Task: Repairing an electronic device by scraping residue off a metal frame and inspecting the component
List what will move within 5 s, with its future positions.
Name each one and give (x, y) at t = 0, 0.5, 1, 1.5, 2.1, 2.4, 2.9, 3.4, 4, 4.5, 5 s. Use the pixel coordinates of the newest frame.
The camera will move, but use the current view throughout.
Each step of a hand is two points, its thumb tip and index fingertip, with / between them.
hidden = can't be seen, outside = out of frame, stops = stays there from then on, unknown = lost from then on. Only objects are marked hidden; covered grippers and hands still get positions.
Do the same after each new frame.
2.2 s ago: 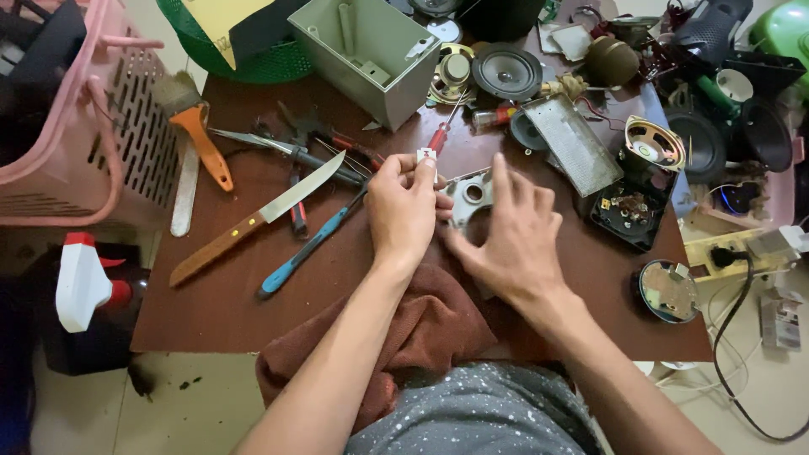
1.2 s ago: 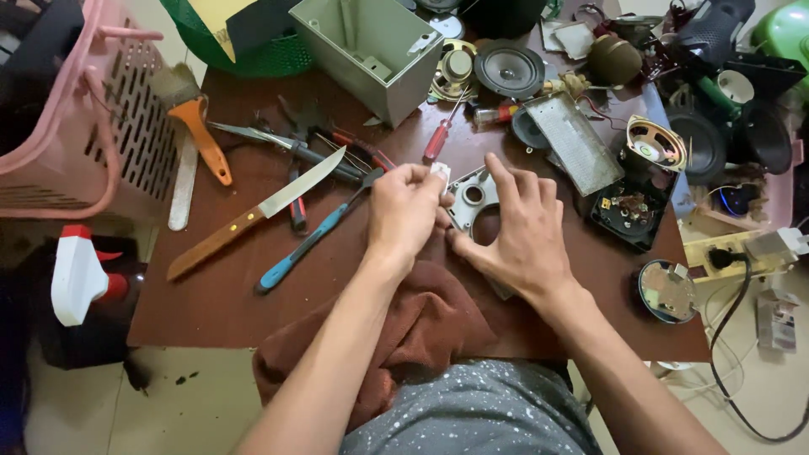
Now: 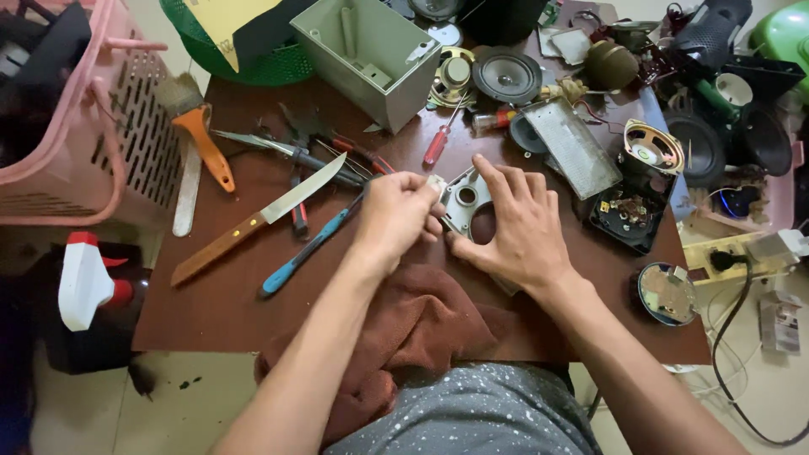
grey speaker frame with round cutout: (475, 211) (481, 210) (485, 196) (483, 193) (468, 172) (471, 173) (468, 173) (466, 173) (467, 171) (464, 177) (484, 138)
small folded piece of sandpaper: (436, 185) (439, 185) (445, 194) (447, 191) (444, 193) (445, 194) (444, 196) (441, 198) (445, 197) (421, 177) hidden
left hand: (435, 188)/(436, 193) (438, 193)/(442, 195) (438, 203)/(443, 201) (441, 193)/(445, 197) (439, 203)/(445, 206) (439, 193)/(443, 197) (443, 198)/(445, 202) (443, 208)/(444, 212) (443, 205)/(447, 207) (419, 185)/(424, 183) (455, 188)/(469, 187)
right hand: (454, 241)/(477, 154) (466, 243)/(470, 152) (472, 239)/(458, 160) (472, 235)/(450, 163) (439, 243)/(459, 169) (436, 235)/(461, 171) (437, 235)/(461, 172) (435, 236)/(457, 173) (438, 229)/(458, 171) (451, 243)/(460, 192) (486, 220)/(477, 166)

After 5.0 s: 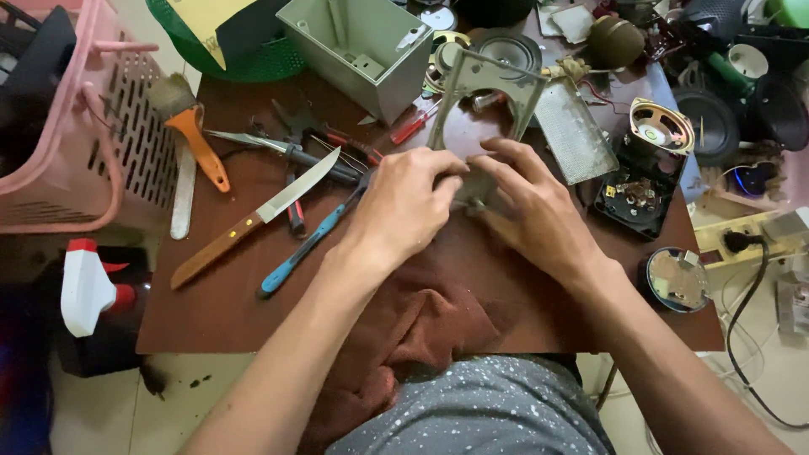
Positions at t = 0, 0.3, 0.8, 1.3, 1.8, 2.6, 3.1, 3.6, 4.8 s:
grey speaker frame with round cutout: (482, 126) (479, 126) (481, 127) (459, 123) (473, 132) stops
left hand: (452, 180)/(467, 178) (460, 190)/(473, 186) (459, 196)/(473, 192) (455, 187)/(461, 181) stops
right hand: (487, 212)/(475, 156) (481, 205)/(470, 154) (478, 208)/(473, 159) (477, 201)/(534, 111) (469, 204)/(477, 172) (464, 200)/(483, 181) (464, 200)/(480, 181) (467, 200)/(481, 181) (470, 203)/(482, 182)

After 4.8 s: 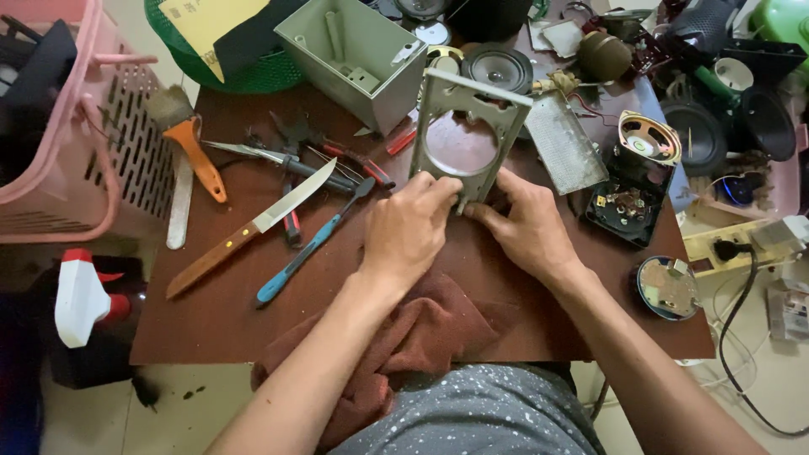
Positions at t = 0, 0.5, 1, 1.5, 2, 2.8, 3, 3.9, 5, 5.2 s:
grey speaker frame with round cutout: (465, 138) (494, 121) (513, 142) (518, 160) (514, 191) (513, 191) (514, 191) (522, 183) (504, 201) (503, 202)
left hand: (449, 198)/(460, 192) (431, 194)/(435, 185) (445, 192)/(446, 187) (453, 191)/(453, 187) (448, 186)/(448, 183) (453, 181)/(453, 182) (453, 184)/(451, 184) (451, 186)/(455, 186) (446, 189)/(452, 181) (444, 191)/(452, 189)
right hand: (462, 212)/(474, 192) (453, 209)/(483, 189) (466, 205)/(470, 195) (498, 218)/(509, 113) (465, 221)/(485, 202) (458, 217)/(496, 206) (457, 219)/(495, 207) (453, 213)/(527, 145) (468, 209)/(487, 197) (470, 210)/(486, 200)

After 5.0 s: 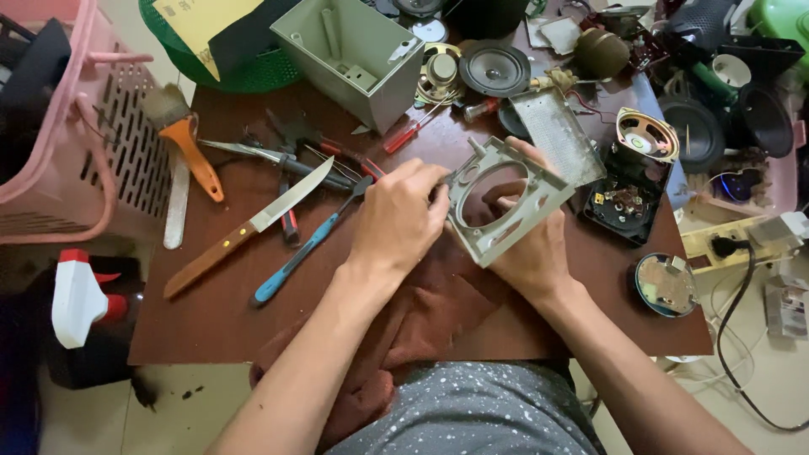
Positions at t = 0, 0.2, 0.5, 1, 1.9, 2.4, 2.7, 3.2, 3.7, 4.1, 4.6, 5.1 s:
grey speaker frame with round cutout: (502, 200) (501, 201) (501, 199) (502, 199) (495, 121) (471, 122) (470, 123) (464, 124) (465, 124) (452, 120) stops
right hand: (465, 208)/(485, 196) (468, 209)/(483, 199) (466, 212)/(484, 198) (459, 214)/(484, 196) (492, 161)/(487, 147) (478, 155)/(476, 144) (475, 160)/(471, 141) (474, 159)/(470, 146) (473, 156)/(475, 148) (482, 161)/(482, 146) stops

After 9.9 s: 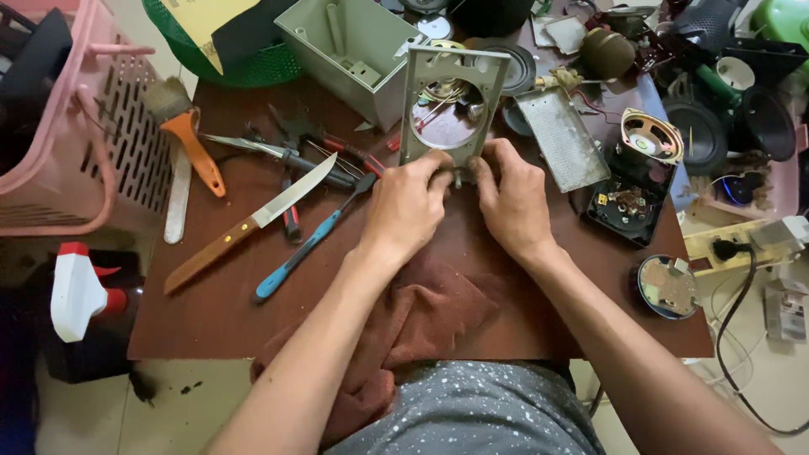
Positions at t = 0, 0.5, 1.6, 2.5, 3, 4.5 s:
grey speaker frame with round cutout: (450, 114) (483, 103) (493, 99) (495, 98) (498, 94) (502, 95)
left hand: (444, 178)/(452, 170) (464, 182)/(474, 162) (455, 165)/(465, 160) (454, 169)/(466, 159) (455, 169)/(460, 153) (460, 163)/(472, 155)
right hand: (473, 163)/(474, 154) (488, 161)/(494, 143) (493, 159)/(499, 146) stops

